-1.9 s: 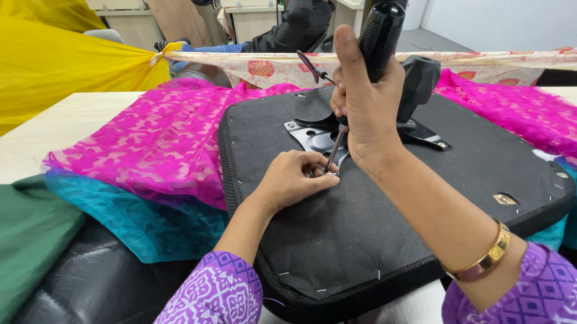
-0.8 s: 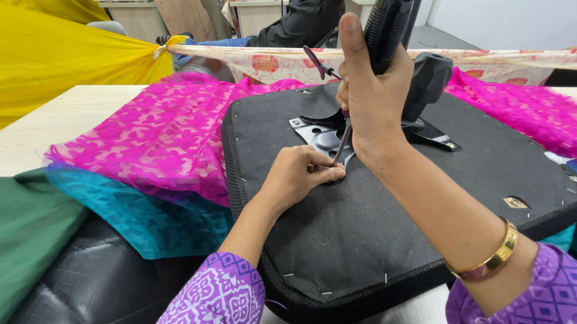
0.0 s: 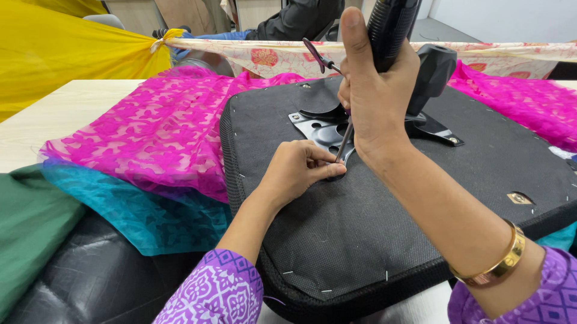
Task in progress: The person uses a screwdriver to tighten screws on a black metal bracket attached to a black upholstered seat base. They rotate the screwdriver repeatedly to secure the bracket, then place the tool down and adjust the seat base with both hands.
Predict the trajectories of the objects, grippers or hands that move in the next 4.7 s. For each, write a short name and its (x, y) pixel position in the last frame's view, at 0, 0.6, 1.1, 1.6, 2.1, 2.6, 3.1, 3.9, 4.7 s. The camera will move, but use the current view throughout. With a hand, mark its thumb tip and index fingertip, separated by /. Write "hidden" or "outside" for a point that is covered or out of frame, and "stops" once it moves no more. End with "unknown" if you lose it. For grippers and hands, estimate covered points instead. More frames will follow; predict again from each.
black-handled screwdriver: (382, 54) (395, 41) (351, 64) (383, 51) (359, 70) (370, 62) (368, 74) (371, 89) (357, 79)
right hand: (348, 21)/(354, 61) (375, 16)/(378, 48) (360, 27)/(342, 56) (360, 30)/(369, 42) (365, 31)/(351, 64) (340, 42)/(347, 68) (352, 80)/(350, 69) (338, 89)/(354, 87) (330, 88)/(341, 88)

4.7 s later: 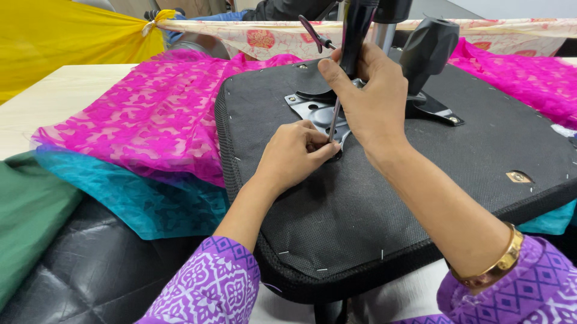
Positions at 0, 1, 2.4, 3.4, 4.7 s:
black-handled screwdriver: (351, 54) (337, 55) (350, 54) (347, 51) (345, 52)
right hand: (322, 63)/(335, 63) (307, 72)/(340, 61) (348, 61)/(338, 45) (342, 68)/(331, 40) (327, 65)/(339, 51)

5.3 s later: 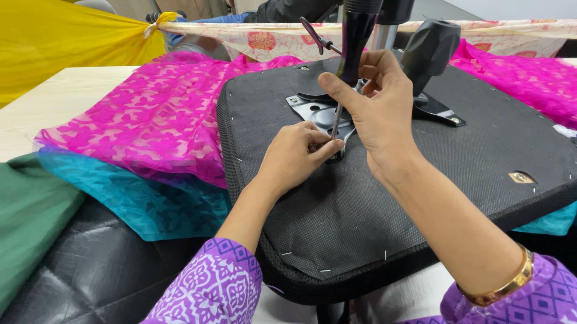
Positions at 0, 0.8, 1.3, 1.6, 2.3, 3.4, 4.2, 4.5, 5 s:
black-handled screwdriver: (352, 56) (355, 51) (341, 54) (344, 54) (365, 59) (339, 51) (349, 63) (372, 67) (341, 63)
right hand: (321, 81)/(348, 67) (329, 74)/(345, 59) (328, 75)/(328, 58) (316, 74)/(341, 60) (341, 77)/(361, 61) (329, 68)/(325, 68) (321, 98)/(337, 86) (332, 109)/(322, 99) (350, 89)/(320, 83)

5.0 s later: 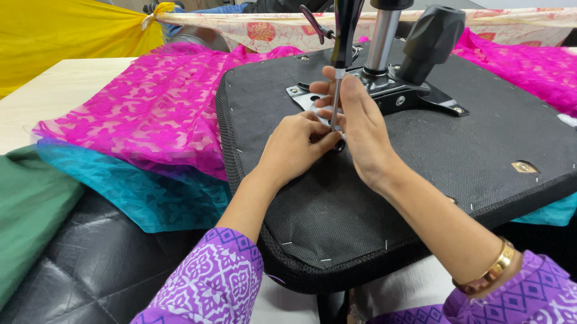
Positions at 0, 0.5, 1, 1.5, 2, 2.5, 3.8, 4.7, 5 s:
black-handled screwdriver: (343, 50) (335, 49) (324, 46) (319, 46) (350, 50) (350, 38) (347, 37) (357, 41) (353, 45)
right hand: (352, 77)/(322, 72) (348, 45)/(322, 49) (311, 63)/(326, 52) (309, 67)/(310, 49) (364, 47)/(336, 46) (341, 53)/(339, 44) (336, 53)/(333, 34) (352, 52)/(342, 35) (327, 61)/(348, 46)

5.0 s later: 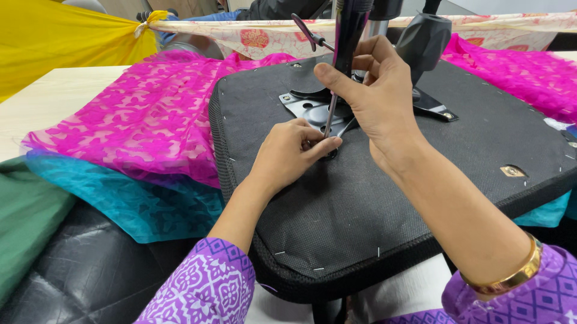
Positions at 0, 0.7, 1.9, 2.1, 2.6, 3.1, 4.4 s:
black-handled screwdriver: (343, 54) (323, 55) (344, 57) (342, 56) (352, 50) (344, 58) (335, 42)
left hand: (338, 144)/(323, 144) (336, 142)/(322, 144) (333, 144)/(324, 139) (343, 132)/(333, 113) (342, 113)/(341, 97) (350, 87)/(326, 62) (348, 66)/(351, 69)
right hand: (318, 70)/(339, 55) (307, 71)/(318, 54) (320, 75)/(352, 51) (320, 70)/(354, 53) (344, 59)/(339, 34) (320, 68)/(340, 58) outside

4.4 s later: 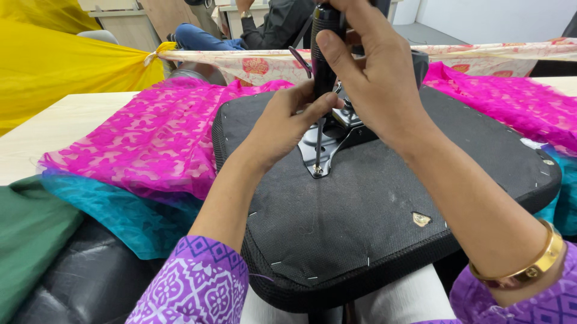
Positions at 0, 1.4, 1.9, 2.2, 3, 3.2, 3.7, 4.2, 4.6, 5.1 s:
black-handled screwdriver: (325, 76) (328, 85) (326, 94) (329, 94) (336, 96) (330, 93) (328, 90) (330, 89) (330, 88) (321, 85)
left hand: (338, 96)/(342, 98) (340, 114)/(329, 88) (322, 134)/(319, 127) (320, 135)/(319, 123) (331, 147)/(326, 140) (328, 143)/(325, 136) (327, 144)/(325, 143) (330, 156)/(323, 154) stops
right hand: (320, 35)/outside (324, 98)/(320, 79) (310, 107)/(324, 101) (324, 113)/(307, 102) (318, 128)/(320, 123) (321, 129)/(314, 120) (318, 135)/(319, 123) (323, 128)/(320, 119) (339, 107)/(319, 96) (305, 99)/(321, 93)

